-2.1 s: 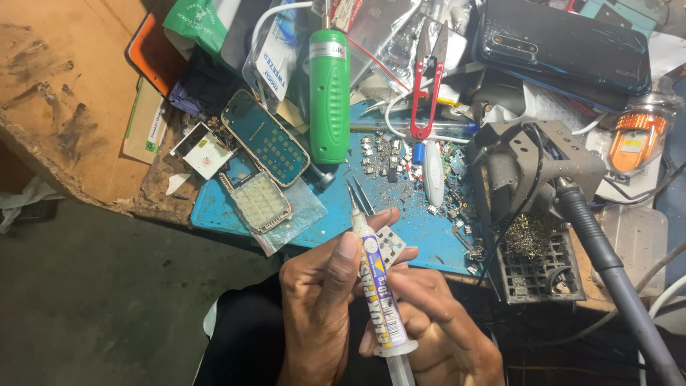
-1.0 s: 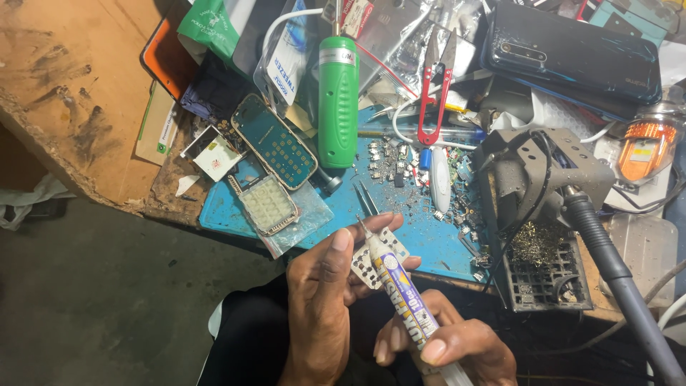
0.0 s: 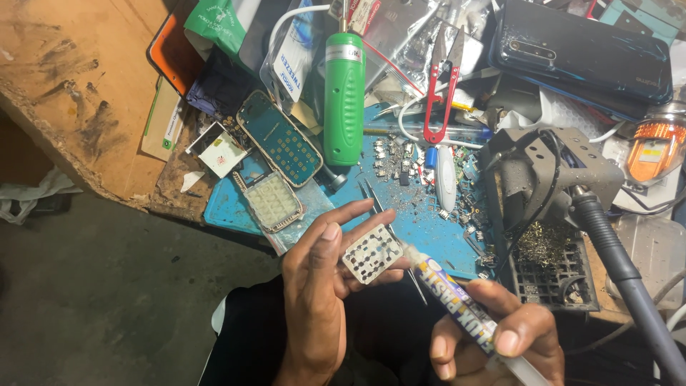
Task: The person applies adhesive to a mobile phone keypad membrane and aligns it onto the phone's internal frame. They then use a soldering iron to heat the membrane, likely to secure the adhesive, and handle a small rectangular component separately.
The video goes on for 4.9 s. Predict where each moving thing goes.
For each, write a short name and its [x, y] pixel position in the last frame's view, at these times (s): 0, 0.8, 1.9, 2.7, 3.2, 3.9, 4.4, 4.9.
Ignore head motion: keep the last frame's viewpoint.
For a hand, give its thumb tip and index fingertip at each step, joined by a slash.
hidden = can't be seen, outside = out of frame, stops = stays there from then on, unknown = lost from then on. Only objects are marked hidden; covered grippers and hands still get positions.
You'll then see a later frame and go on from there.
flux paste syringe with purple label: [463, 309] [445, 307] [453, 285] [440, 280] [456, 288] [428, 308] [427, 306] [423, 309]
white keypad membrane: [372, 254] [364, 253] [364, 291] [376, 290] [355, 263] [339, 218] stops
left hand: [324, 219]/[370, 200] [324, 226]/[362, 212] [324, 243]/[361, 217] [326, 283]/[346, 286] [325, 272]/[330, 270] [335, 239]/[330, 249] [287, 216]/[269, 207] [300, 158]/[236, 105]
right hand: outside/[507, 350] [467, 372]/[462, 354] [420, 313]/[412, 296] [414, 304]/[410, 306] [438, 310]/[422, 305] [408, 356]/[401, 354] [413, 347]/[406, 353] [410, 362]/[400, 358]

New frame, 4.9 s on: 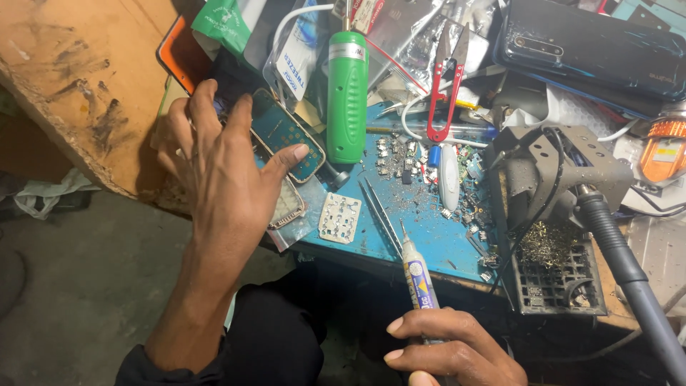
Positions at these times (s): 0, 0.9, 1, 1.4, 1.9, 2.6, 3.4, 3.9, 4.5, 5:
flux paste syringe with purple label: [426, 308] [426, 308] [434, 306] [452, 303] [431, 316] [414, 323] [415, 331] [416, 335] stops
phone frame with blue circuit board: [283, 135] [270, 143] [280, 169] [334, 230] [324, 234] [326, 240] [328, 242] [337, 239] stops
left hand: [306, 157]/[244, 106] [276, 149]/[239, 109] [283, 175]/[261, 127] [289, 191]/[327, 172] [266, 180]/[332, 154] [275, 184]/[340, 163] [280, 183]/[345, 167] [293, 182]/[355, 165] stops
right hand: [412, 360]/[403, 357] [418, 362]/[411, 356] [415, 371]/[415, 358] [456, 353]/[443, 328] [488, 369]/[485, 362] [451, 361]/[461, 370] [451, 356]/[458, 373] [433, 320]/[471, 352] [428, 332]/[474, 345] [433, 334]/[479, 349]

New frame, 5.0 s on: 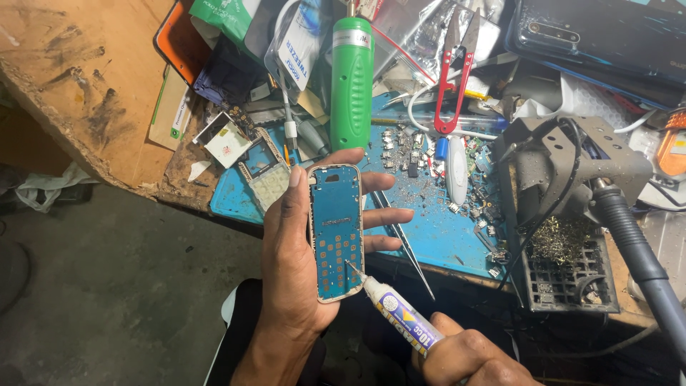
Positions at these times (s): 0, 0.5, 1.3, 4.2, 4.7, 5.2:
flux paste syringe with purple label: [420, 332] [420, 335] [449, 322] [460, 285] [460, 278] [461, 273]
phone frame with blue circuit board: [337, 233] [336, 232] [382, 188] [401, 125] stops
left hand: [290, 173]/[357, 154] [289, 170]/[357, 154] [353, 115]/[418, 116] [365, 43]/[444, 47] [368, 47]/[446, 53] [368, 49]/[446, 53]
right hand: [436, 329]/[485, 345] [437, 324]/[486, 350] outside [490, 279]/[524, 324] [492, 270]/[534, 316] unknown

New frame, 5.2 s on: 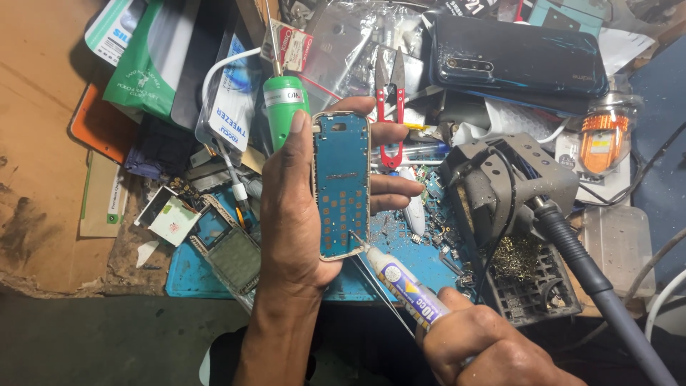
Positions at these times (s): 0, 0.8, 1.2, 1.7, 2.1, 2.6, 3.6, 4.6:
flux paste syringe with purple label: [432, 308] [431, 308] [413, 304] [412, 307] [413, 307] [423, 310] [417, 309] [389, 316]
phone frame with blue circuit board: [342, 186] [340, 188] [332, 185] [329, 185] [326, 182] [327, 181] [321, 179] [311, 175]
left hand: [291, 119]/[371, 103] [289, 121]/[366, 106] [280, 120]/[355, 102] [276, 120]/[352, 100] [273, 119]/[348, 99] [272, 120]/[348, 98] [268, 120]/[342, 97] [255, 119]/[330, 97]

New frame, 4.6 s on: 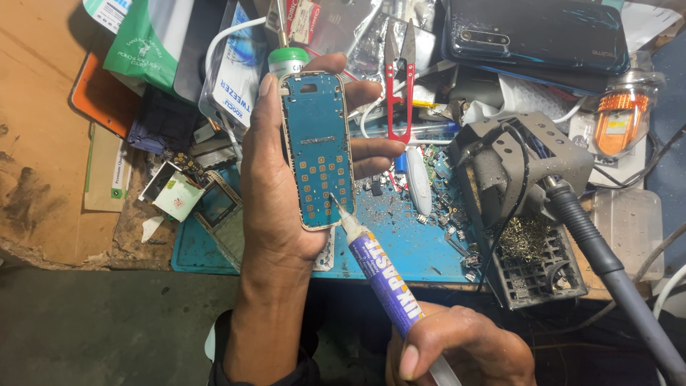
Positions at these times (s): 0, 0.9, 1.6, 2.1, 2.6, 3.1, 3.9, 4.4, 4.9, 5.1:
flux paste syringe with purple label: [394, 295] [400, 295] [415, 294] [409, 296] [406, 293] [397, 298] [391, 315] [399, 306] [416, 298] [426, 294]
phone frame with blue circuit board: [317, 150] [315, 148] [327, 153] [348, 160] [346, 161] [332, 158] [316, 154] [313, 151] [330, 155] [340, 159]
left hand: [259, 87]/[339, 66] [255, 84]/[337, 67] [271, 82]/[353, 69] [300, 87]/[382, 76] [301, 90]/[382, 79] [281, 83]/[362, 76] [261, 76]/[343, 63] [256, 85]/[337, 66] [273, 82]/[360, 70] [289, 77]/[372, 75]
right hand: [443, 381]/[413, 350] [452, 384]/[422, 349] outside/[441, 357] outside/[446, 375] [457, 383]/[436, 353] outside/[423, 365] outside/[433, 363] outside/[435, 361] outside/[452, 358] [477, 378]/[451, 352]

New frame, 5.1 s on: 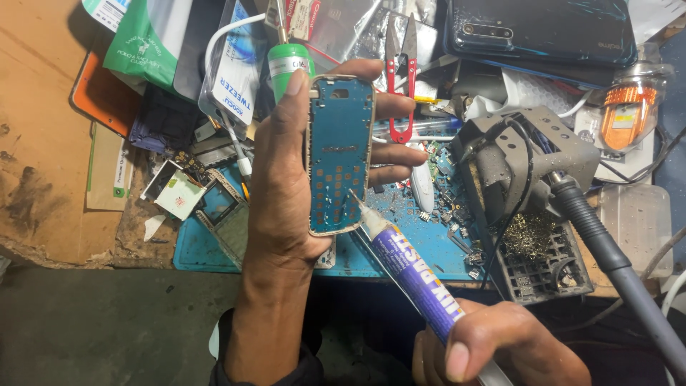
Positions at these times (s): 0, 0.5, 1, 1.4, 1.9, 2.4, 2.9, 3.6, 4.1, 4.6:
flux paste syringe with purple label: [428, 292] [438, 290] [430, 288] [421, 292] [420, 303] [420, 302] [405, 311] [424, 303] [439, 296] [445, 295]
phone frame with blue circuit board: [340, 155] [336, 156] [328, 151] [316, 147] [334, 152] [361, 160] [345, 154] [332, 151] [352, 158] [368, 165]
left hand: [287, 73]/[372, 71] [285, 73]/[369, 68] [270, 78]/[358, 64] [253, 75]/[339, 62] [274, 80]/[358, 68] [309, 87]/[396, 70] [288, 83]/[373, 65] [273, 83]/[356, 66] [296, 82]/[385, 74] [321, 75]/[410, 82]
right hand: [480, 376]/[454, 350] [486, 372]/[456, 343] [496, 374]/[461, 341] [488, 379]/[450, 342] [479, 379]/[473, 371] [460, 380]/[468, 375] [460, 373]/[464, 366] [459, 367]/[474, 366] [461, 363]/[477, 369] [501, 364]/[509, 342]

